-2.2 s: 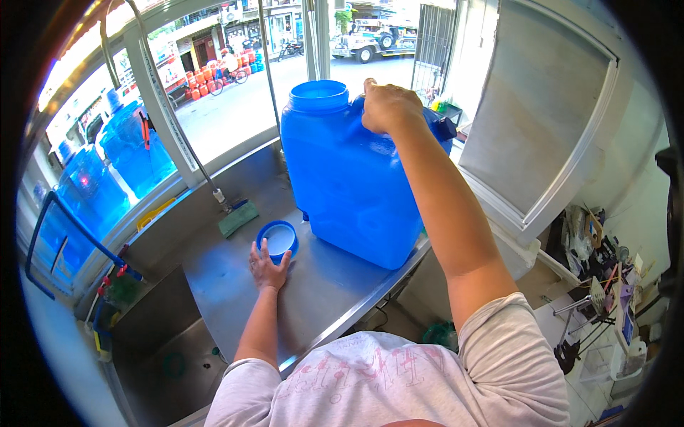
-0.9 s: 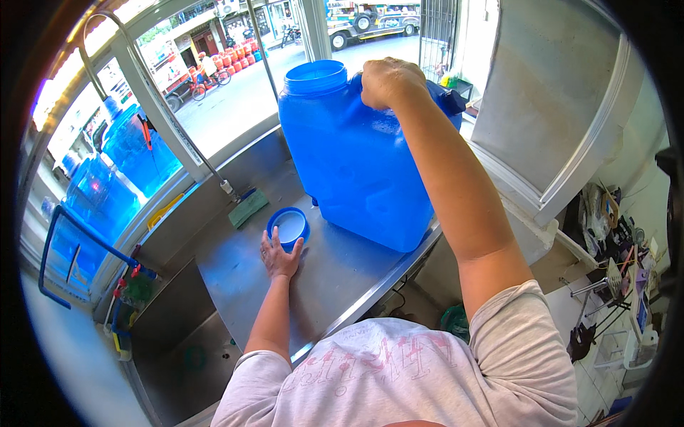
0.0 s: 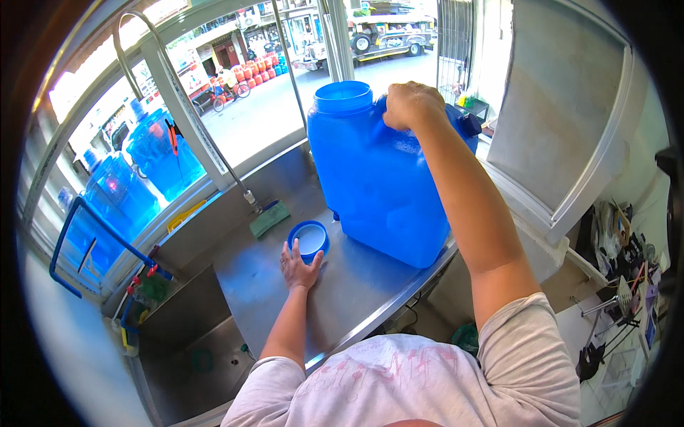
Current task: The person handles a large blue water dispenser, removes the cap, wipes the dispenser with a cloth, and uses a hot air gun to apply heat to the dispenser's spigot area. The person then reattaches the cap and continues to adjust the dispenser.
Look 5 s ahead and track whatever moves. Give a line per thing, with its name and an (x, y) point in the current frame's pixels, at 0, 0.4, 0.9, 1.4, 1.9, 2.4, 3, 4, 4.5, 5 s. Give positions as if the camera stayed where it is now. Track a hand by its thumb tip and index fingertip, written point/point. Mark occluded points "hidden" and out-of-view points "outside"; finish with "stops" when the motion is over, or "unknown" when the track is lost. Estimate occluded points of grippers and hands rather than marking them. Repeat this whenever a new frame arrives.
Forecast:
left hand: (321, 254)/(295, 240) (321, 252)/(295, 239) (320, 251)/(294, 238) (318, 251)/(292, 238) (314, 250)/(287, 238) (311, 254)/(286, 243) (319, 274)/(293, 264) (301, 277)/(286, 269) (365, 371)/(361, 370) (334, 360)/(328, 365)
right hand: (394, 117)/(399, 106) (401, 111)/(401, 105) (400, 114)/(402, 105) (394, 116)/(395, 92) (381, 119)/(386, 82) (365, 112)/(373, 83) (369, 136)/(374, 108) (378, 125)/(384, 91) unknown

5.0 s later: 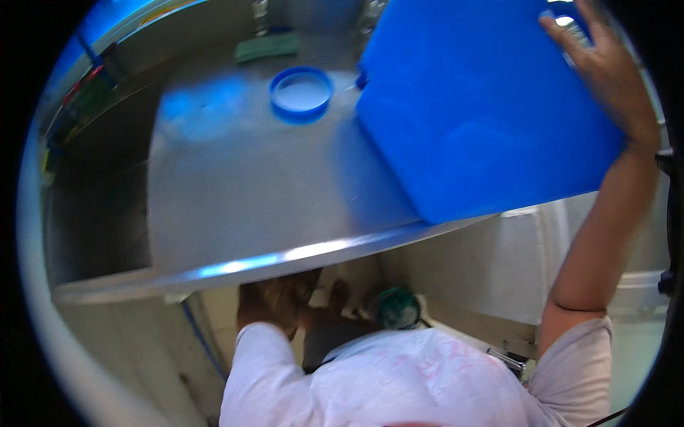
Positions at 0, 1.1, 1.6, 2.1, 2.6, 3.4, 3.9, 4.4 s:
gray cloth: hidden (328, 313) (526, 255) (592, 214) (613, 203) (592, 134) (603, 143) (603, 132)
left hand: (252, 253)/(244, 255) (303, 304)/(316, 288) unknown
right hand: (544, 28)/outside (307, 350)/(280, 284) (596, 224)/(561, 199) (631, 245)/(630, 198) (629, 228)/(641, 187) (619, 112)/(612, 123) (627, 126)/(626, 118) (631, 124)/(614, 125)

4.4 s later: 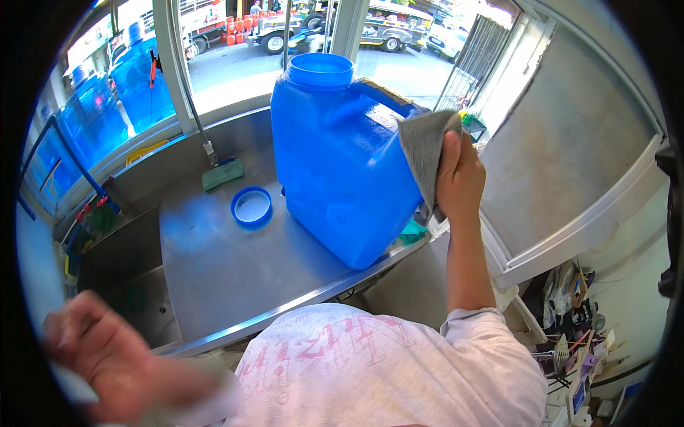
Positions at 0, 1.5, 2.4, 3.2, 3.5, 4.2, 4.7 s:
gray cloth: (427, 155) (423, 203) (258, 302) (250, 300) (246, 300) (237, 305) (237, 307)
green plastic shrink seal: hidden hidden hidden (453, 179) (470, 132) (454, 125) (450, 125)
right hand: (445, 131)/(446, 137) (420, 190)/(429, 188) (392, 235)/(399, 233) (456, 171)/(457, 166) (472, 123)/(478, 118) (455, 126)/(461, 122) (452, 123)/(458, 124)

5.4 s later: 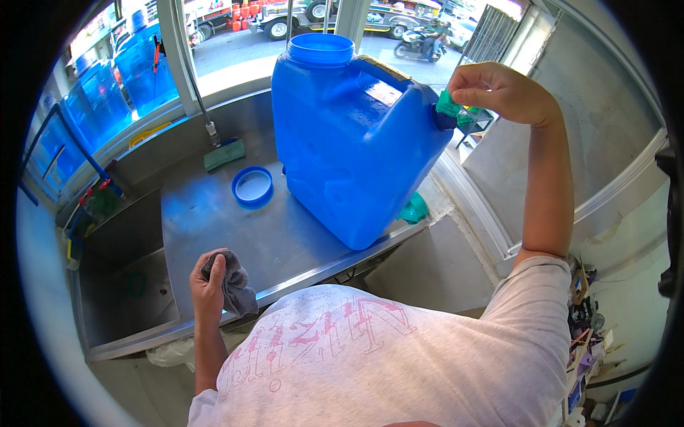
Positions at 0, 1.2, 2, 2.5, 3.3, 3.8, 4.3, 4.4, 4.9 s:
gray cloth: (234, 283) (238, 281) (236, 282) (237, 279) (234, 278) (231, 282) (229, 282) (229, 281) (231, 246)
left hand: (219, 256)/(226, 254) (226, 254)/(233, 253) (223, 255)/(229, 254) (224, 252)/(232, 251) (223, 252)/(230, 252) (221, 255)/(228, 255) (220, 255)/(227, 254) (220, 254)/(227, 254) (234, 239)/(238, 225)
right hand: (451, 102)/(455, 104) (436, 133)/(453, 86) (436, 131)/(457, 80) (439, 131)/(459, 75) (443, 134)/(438, 96) (442, 127)/(437, 105) (434, 134)/(437, 87) (436, 134)/(438, 85) (379, 215)/(396, 165)

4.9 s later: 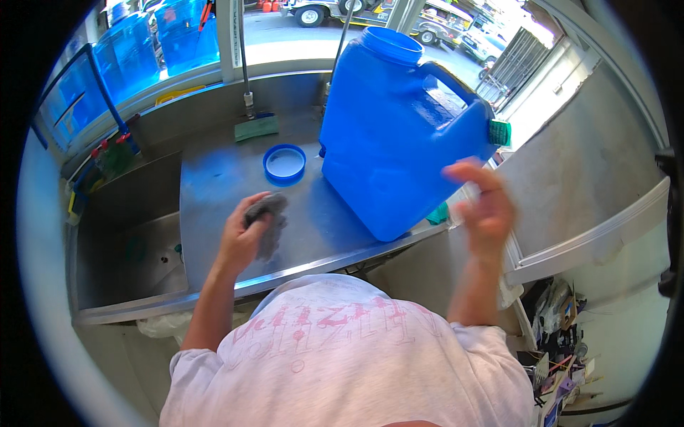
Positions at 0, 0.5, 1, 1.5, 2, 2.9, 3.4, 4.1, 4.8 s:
gray cloth: (267, 219) (374, 247) (403, 244) (426, 236) (422, 236) (311, 256) (226, 237) (215, 250) (240, 234)
left hand: (272, 212)/(277, 198) (326, 216)/(331, 189) (350, 111)/(329, 96) (354, 124)/(330, 102) (339, 154)/(316, 124) (292, 258)/(286, 254) (161, 219)/(165, 219) (215, 248)/(209, 234) (214, 283)/(223, 276)
right hand: (442, 207)/(461, 166) (398, 227)/(390, 226) (398, 205)/(453, 199) (422, 197)/(460, 181) (424, 206)/(448, 201) (343, 221)/(343, 229) (276, 214)/(284, 219) (238, 275)/(217, 233) (255, 185)/(255, 178)

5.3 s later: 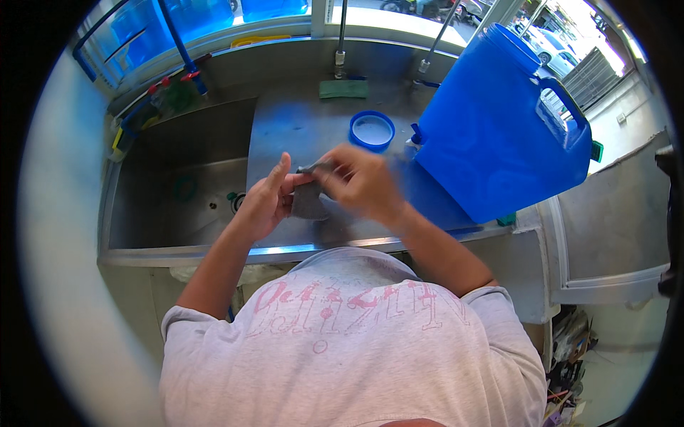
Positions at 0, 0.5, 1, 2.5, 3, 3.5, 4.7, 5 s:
gray cloth: (310, 194) (291, 209) (298, 205) stops
black hot air gun: hidden hidden hidden hidden hidden hidden (484, 292) (550, 297)
left hand: (300, 177)/(313, 173) (271, 180)/(302, 154) (310, 235)/(313, 205) (271, 294)/(186, 225) (371, 286)/(349, 268) (371, 275)/(353, 259) unknown
right hand: (320, 178)/(322, 169) (365, 203)/(354, 189) (430, 230)/(429, 217) (418, 294)/(419, 292) (398, 257)/(400, 253) (396, 253)/(399, 251) (488, 340)/(470, 316) (526, 327)/(525, 304)

